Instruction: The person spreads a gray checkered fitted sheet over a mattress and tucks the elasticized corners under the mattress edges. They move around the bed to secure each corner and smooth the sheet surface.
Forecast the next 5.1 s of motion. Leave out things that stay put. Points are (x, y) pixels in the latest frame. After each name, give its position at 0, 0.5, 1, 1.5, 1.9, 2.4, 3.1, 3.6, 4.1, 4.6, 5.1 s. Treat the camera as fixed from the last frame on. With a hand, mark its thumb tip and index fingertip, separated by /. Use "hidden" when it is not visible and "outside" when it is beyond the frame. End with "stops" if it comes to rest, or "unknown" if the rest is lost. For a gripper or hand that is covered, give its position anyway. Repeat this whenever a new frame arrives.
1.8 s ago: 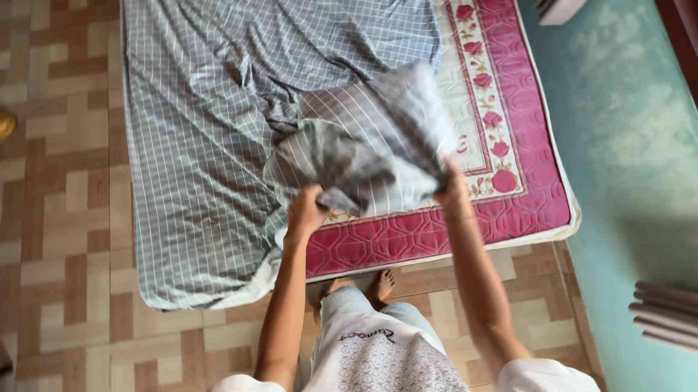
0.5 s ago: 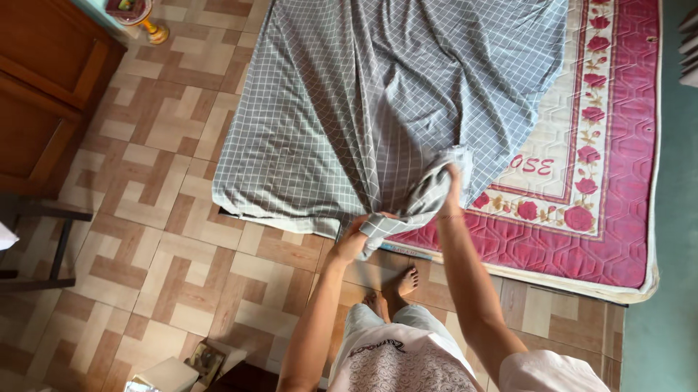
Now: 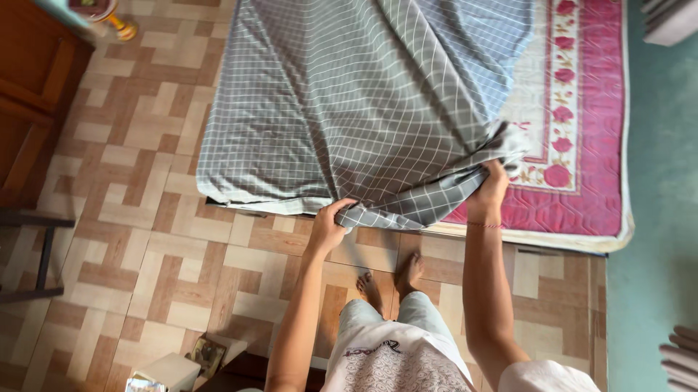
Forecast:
gray checkered fitted sheet: (354, 114) (377, 113) (409, 116) (400, 115) (398, 102) (476, 65) (398, 77) (461, 56) (500, 62) (462, 75) (507, 62)
left hand: (349, 221)/(356, 202) (414, 232)/(419, 219) (562, 249)/(558, 194) (524, 214)/(535, 201) (530, 202)/(544, 208) (502, 146)/(509, 139) (509, 164)/(503, 162) (574, 134)/(569, 129) (637, 152)/(627, 149) (637, 179)/(624, 180) (637, 201)/(636, 196)
right hand: (487, 157)/(483, 150) (538, 216)/(540, 208) (568, 237)/(569, 221) (535, 218)/(513, 214) (523, 184)/(509, 182) outside (553, 194)/(546, 200) outside outside (640, 181)/(610, 187) (689, 200)/(676, 188)

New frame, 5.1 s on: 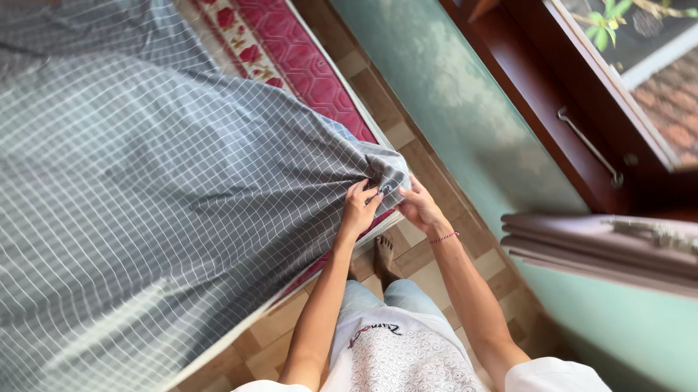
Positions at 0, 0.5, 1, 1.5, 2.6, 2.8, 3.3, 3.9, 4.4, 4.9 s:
gray checkered fitted sheet: (153, 201) (193, 184) (226, 173) (241, 177) (260, 177) (257, 174) (254, 172) (256, 160) (254, 165) (256, 166)
left hand: (381, 196)/(381, 188) (394, 205)/(387, 185) (403, 190)/(410, 185) (403, 201)/(396, 196) (395, 183)/(395, 164) (398, 187)/(396, 163) (400, 188)/(394, 156) (404, 188)/(395, 164) (407, 187)/(398, 162) (412, 181)/(401, 163)
right hand: (401, 186)/(396, 168) (402, 209)/(406, 191) (428, 209)/(422, 195) (437, 211)/(432, 197) (442, 201)/(435, 206) (437, 205)/(437, 207) (424, 212)/(427, 212) (433, 203)/(430, 203) (433, 203)/(432, 203) (430, 197)/(430, 197)

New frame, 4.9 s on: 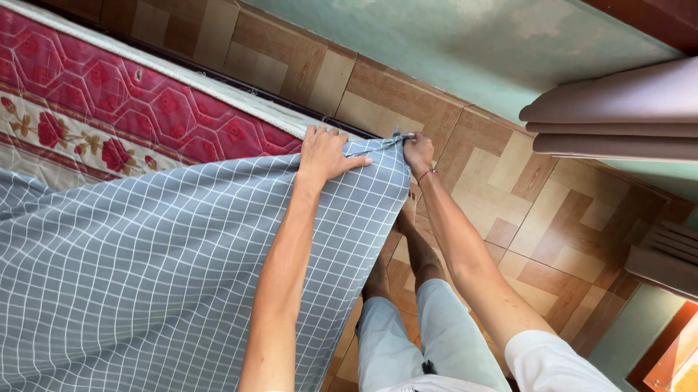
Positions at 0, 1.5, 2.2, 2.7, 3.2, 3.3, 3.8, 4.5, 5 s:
gray checkered fitted sheet: (174, 272) (171, 257) (163, 251) (166, 250) (156, 235) (158, 235) (161, 243) (141, 298) outside
left hand: (370, 164)/(344, 143) (347, 137)/(341, 141) (344, 131)/(337, 137) (345, 128)/(337, 135) (341, 128)/(335, 136) (342, 129)/(336, 137) (338, 132)/(329, 129) (303, 197)/(271, 188) (308, 257)/(278, 254)
right hand: (410, 138)/(409, 137) (388, 143)/(382, 143) (378, 143)/(378, 152) (375, 140)/(376, 143) (369, 164)/(379, 146) (364, 172)/(380, 147) (360, 167)/(375, 144) (360, 164)/(365, 141) (364, 174)/(354, 155)

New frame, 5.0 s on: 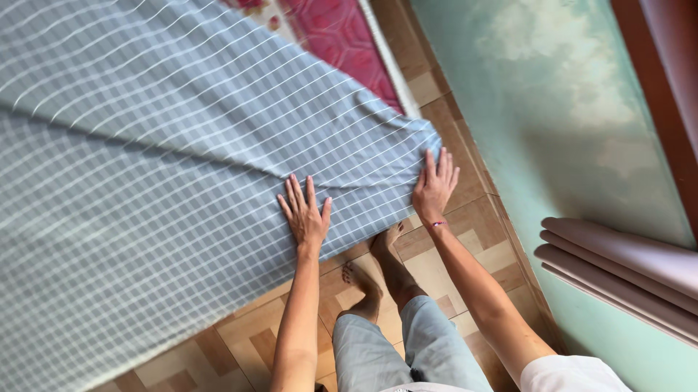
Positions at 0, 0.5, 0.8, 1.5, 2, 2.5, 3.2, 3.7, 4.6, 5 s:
gray checkered fitted sheet: (174, 169) (115, 279) (136, 278) (130, 308) (96, 296) (96, 296) (96, 296) (96, 296) (53, 154) (34, 147)
left hand: (329, 198)/(308, 177) (266, 280)/(230, 291) (249, 296)/(250, 288) (266, 292)/(267, 292) (287, 278)/(290, 273) (336, 255)/(343, 245) (429, 206)/(431, 198) (418, 177)/(421, 168) (345, 134)/(348, 131) (360, 108)/(346, 118)
right hand: (422, 170)/(429, 150) (342, 229)/(353, 203) (300, 276)/(294, 246) (307, 279)/(294, 253) (322, 277)/(307, 253) (373, 264)/(371, 237) (467, 208)/(467, 188) (446, 181)/(443, 164) (353, 132)/(356, 116) (379, 138)/(367, 131)

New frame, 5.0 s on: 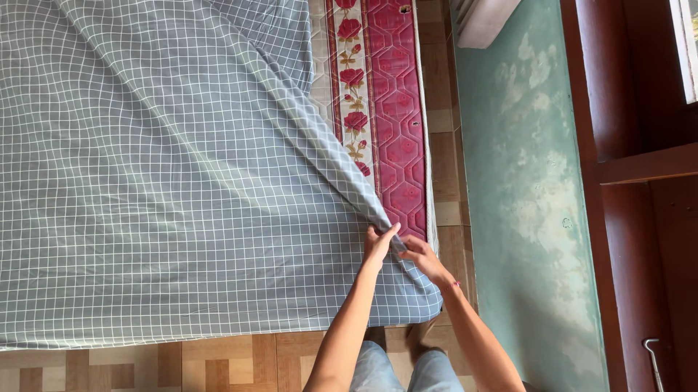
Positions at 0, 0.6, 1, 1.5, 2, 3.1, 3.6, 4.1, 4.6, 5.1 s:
gray checkered fitted sheet: (185, 180) (189, 197) (190, 219) (219, 233) (218, 229) (172, 266) (158, 267) (172, 236) (209, 201) (244, 175)
left hand: (396, 225)/(382, 224) (377, 238)/(380, 234) (379, 240)/(382, 237) (397, 231)/(378, 228) (427, 210)/(420, 210) (393, 238)/(384, 234) (354, 236)/(356, 244) (385, 209)/(386, 213) (421, 160)/(419, 170) (447, 134)/(413, 127)
right hand: (402, 254)/(395, 245) (385, 228)/(378, 232) (385, 225)/(376, 225) (430, 198)/(427, 185) (445, 235)/(438, 220) (415, 202)/(421, 206) (378, 263)/(376, 258) (385, 189)/(372, 205) (407, 118)/(405, 124) (433, 91)/(438, 94)

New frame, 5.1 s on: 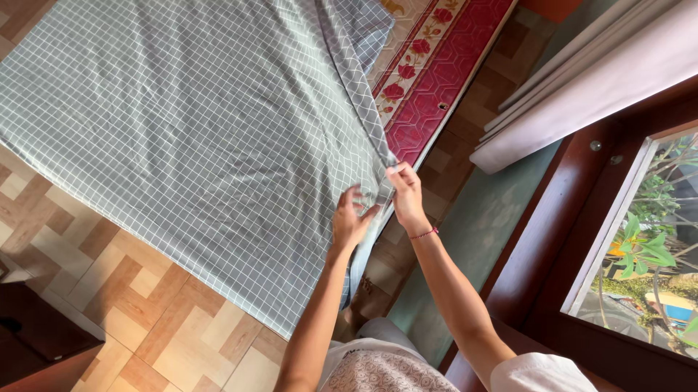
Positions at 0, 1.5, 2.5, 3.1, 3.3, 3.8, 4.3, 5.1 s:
gray checkered fitted sheet: (213, 136) (169, 155) (188, 118) (233, 96) (230, 99) (222, 121) (202, 106) (199, 92)
left hand: (379, 207)/(361, 185) (253, 218)/(253, 212) (332, 163)/(333, 150) (374, 125)/(374, 115) (358, 131)/(359, 122) (338, 172)/(338, 164) (327, 158)/(309, 136) (335, 153)/(337, 146)
right hand: (390, 171)/(391, 175) (289, 179)/(291, 179) (349, 151)/(339, 155) (450, 44)/(443, 43) (430, 74)/(434, 72) (395, 154)/(388, 153) (332, 142)/(336, 140) (340, 142)/(342, 143)

